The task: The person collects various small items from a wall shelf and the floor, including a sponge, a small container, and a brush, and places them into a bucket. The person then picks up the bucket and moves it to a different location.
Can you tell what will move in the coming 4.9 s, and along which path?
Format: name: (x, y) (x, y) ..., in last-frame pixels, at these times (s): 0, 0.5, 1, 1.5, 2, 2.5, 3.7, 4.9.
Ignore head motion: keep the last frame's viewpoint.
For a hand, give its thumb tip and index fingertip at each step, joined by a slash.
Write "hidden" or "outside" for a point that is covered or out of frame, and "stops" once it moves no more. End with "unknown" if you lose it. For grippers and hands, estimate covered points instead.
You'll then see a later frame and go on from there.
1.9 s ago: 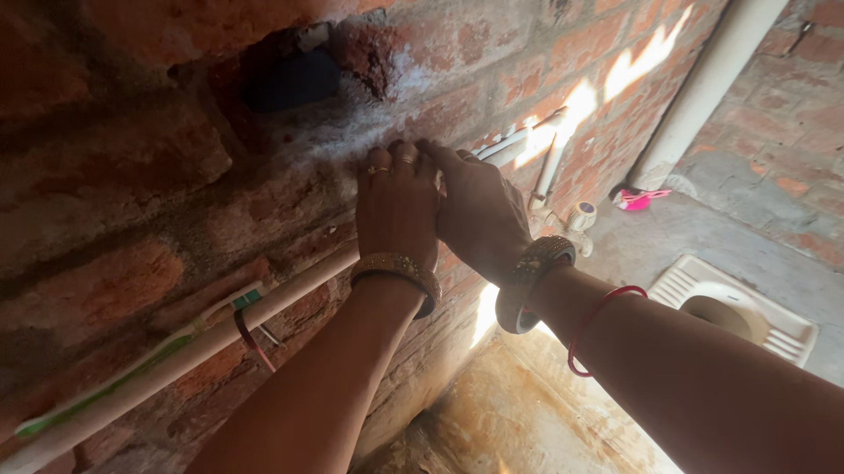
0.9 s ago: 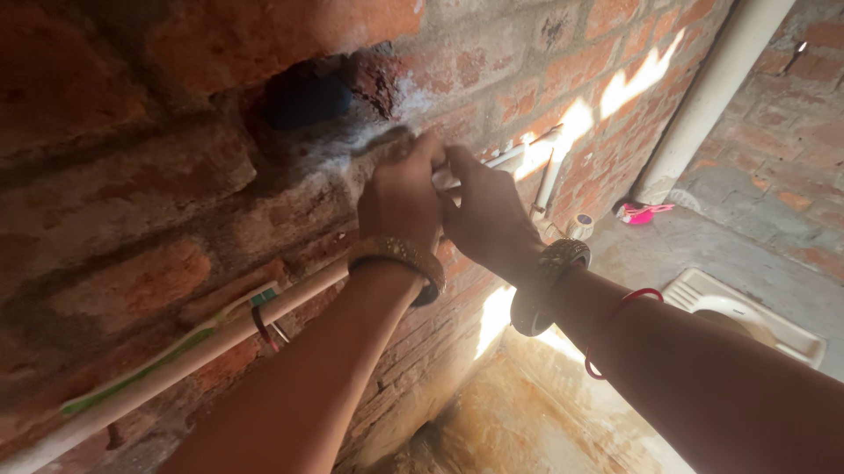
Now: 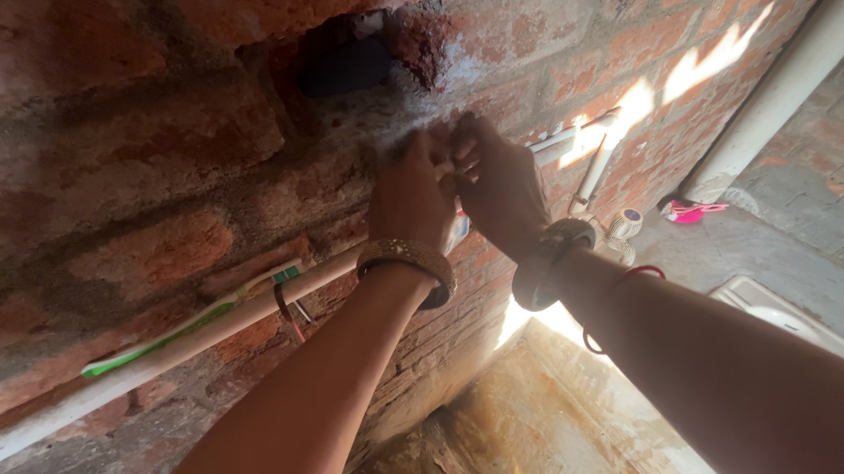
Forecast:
red and blue toothpaste tube: (459, 226) (450, 215) (470, 167) (538, 193) (596, 194) (638, 188) (649, 198) outside
left hand: (453, 173)/(443, 159) (442, 181)/(437, 174) (456, 138)/(455, 127) (566, 72)/(554, 63) (659, 49)/(633, 66) (713, 34)/(680, 49) (806, 25)/outside unknown
right hand: (449, 177)/(457, 149) (467, 162)/(464, 152) (485, 131)/(499, 105) (584, 113)/(593, 78) (720, 96)/(719, 49) (776, 93)/(766, 39) (814, 61)/(802, 23) outside

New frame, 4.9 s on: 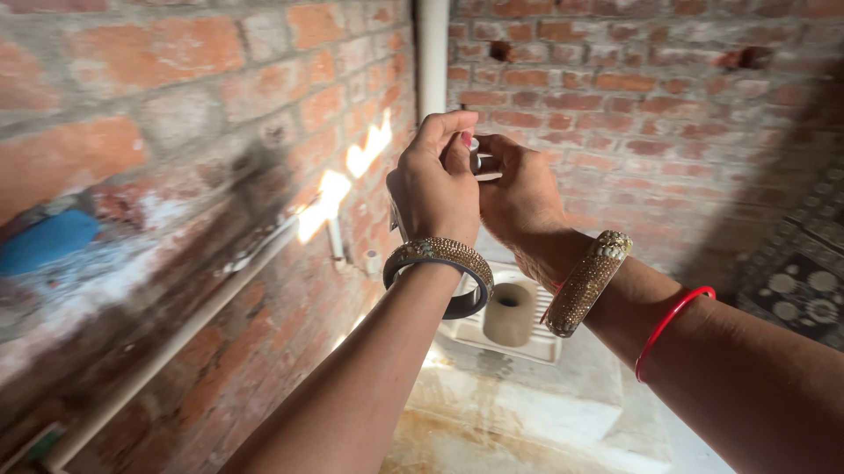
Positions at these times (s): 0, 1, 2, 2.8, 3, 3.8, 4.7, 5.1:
red and blue toothpaste tube: (475, 161) hidden outside outside outside outside hidden hidden
left hand: (461, 136)/(466, 121) outside outside outside outside outside (479, 214)/(475, 196) (325, 220)/(321, 203)
right hand: (458, 170)/(463, 147) outside outside outside outside outside (484, 219)/(479, 203) (332, 218)/(332, 209)

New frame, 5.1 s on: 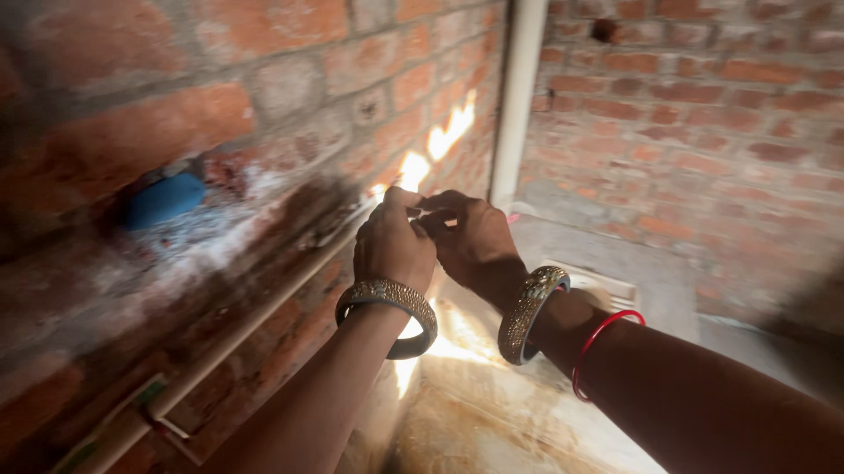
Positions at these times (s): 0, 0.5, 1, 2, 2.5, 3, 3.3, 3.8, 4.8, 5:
white toothbrush: (346, 221) hidden hidden hidden hidden (391, 190) (459, 180) (640, 189) outside outside
left hand: (416, 221)/(413, 199) (324, 238)/(313, 224) (307, 243)/(303, 233) (306, 240)/(301, 236) (317, 237)/(314, 229) (376, 203)/(369, 189) (455, 199)/(446, 180) (686, 227)/(687, 201) unknown
right hand: (426, 220)/(425, 208) (327, 235)/(316, 210) (302, 233)/(295, 215) (307, 234)/(297, 219) (337, 237)/(329, 221) (395, 215)/(396, 210) (462, 219)/(475, 211) (691, 248)/(691, 235) unknown

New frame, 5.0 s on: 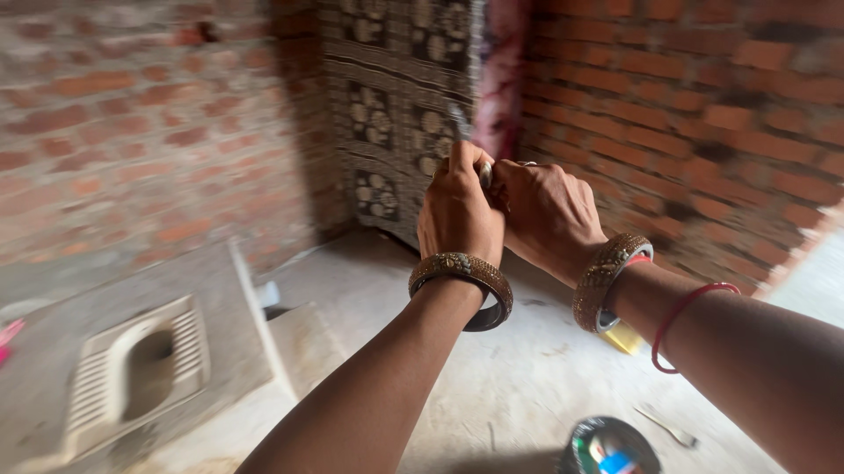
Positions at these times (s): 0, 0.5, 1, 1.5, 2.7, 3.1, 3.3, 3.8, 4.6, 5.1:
white toothbrush: (485, 175) (622, 209) (638, 285) hidden hidden (542, 411) stops
white bucket with black liner: (609, 449) (609, 449) (609, 449) (609, 449) (609, 449) (609, 449) (609, 449) (609, 449) (585, 441) (593, 436)
left hand: (492, 187)/(479, 162) (625, 210)/(617, 201) (633, 292)/(636, 278) (613, 350)/(622, 338) (629, 345)/(630, 345) (626, 342)/(626, 341) (623, 338)/(622, 338) (612, 350)/(611, 352) (554, 416)/(545, 396) (570, 412)/(558, 386)
right hand: (489, 201)/(506, 194) (620, 228)/(633, 232) (635, 295)/(644, 300) (644, 345)/(643, 345) (644, 349)/(648, 341) (637, 353)/(644, 346) (629, 347)/(637, 341) (619, 356)/(621, 353) (629, 429)/(619, 422) (639, 425)/(627, 415)

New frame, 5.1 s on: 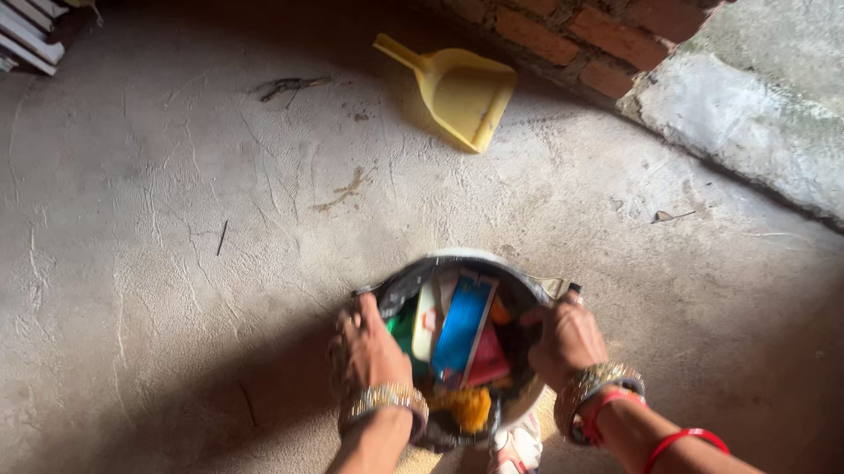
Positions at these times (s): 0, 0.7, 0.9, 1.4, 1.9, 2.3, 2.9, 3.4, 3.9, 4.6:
white bucket with black liner: (459, 350) (580, 136) (582, 143) (574, 124) (583, 125) stops
bunch of dark twigs: (289, 88) (289, 88) (289, 88) (289, 88) (289, 88) (289, 88) (289, 88) (293, 84) (303, 125) (324, 62)
left hand: (390, 358)/(361, 298) (494, 117)/(479, 58) (505, 121)/(493, 85) (509, 60)/(498, 39) (361, 25)/(356, 14) (288, 112)/(267, 75) (291, 120)/(267, 55) (294, 127)/(286, 72) (274, 120)/(285, 123) (304, 49)/(315, 54)
right hand: (545, 344)/(520, 321) (653, 153)/(653, 119) (657, 137)/(670, 105) (662, 81)/(664, 43) (426, 26)/outside (333, 104)/(315, 69) (324, 136)/(291, 49) (329, 138)/(289, 75) (311, 126)/(292, 118) (345, 78)/(338, 70)

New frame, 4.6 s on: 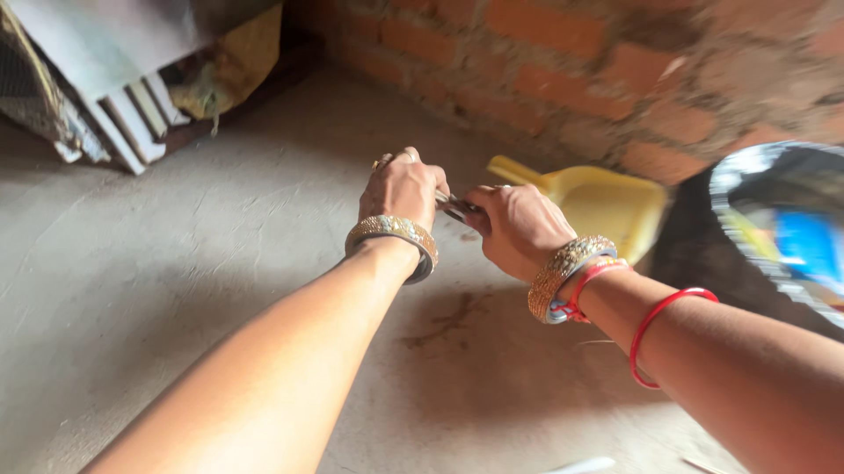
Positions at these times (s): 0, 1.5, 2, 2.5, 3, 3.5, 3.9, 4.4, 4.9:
bunch of dark twigs: (455, 205) (782, 177) (776, 176) (815, 175) (785, 198) (757, 219) (736, 234) (736, 234) hidden
left hand: (429, 191)/(439, 197) (752, 181)/(755, 156) (760, 185)/(763, 166) (830, 186)/(829, 178) (816, 211)/outside (732, 237)/(736, 177) (531, 248)/(543, 222) (273, 359)/(271, 320) (160, 390)/(169, 366)
right hand: (477, 222)/(465, 212) (800, 213)/(773, 233) (813, 202)/(800, 211) (796, 180)/(776, 227) (773, 189)/(773, 209) (783, 211)/(800, 187) (572, 226)/(580, 195) (315, 332)/(300, 294) (249, 362)/(236, 339)

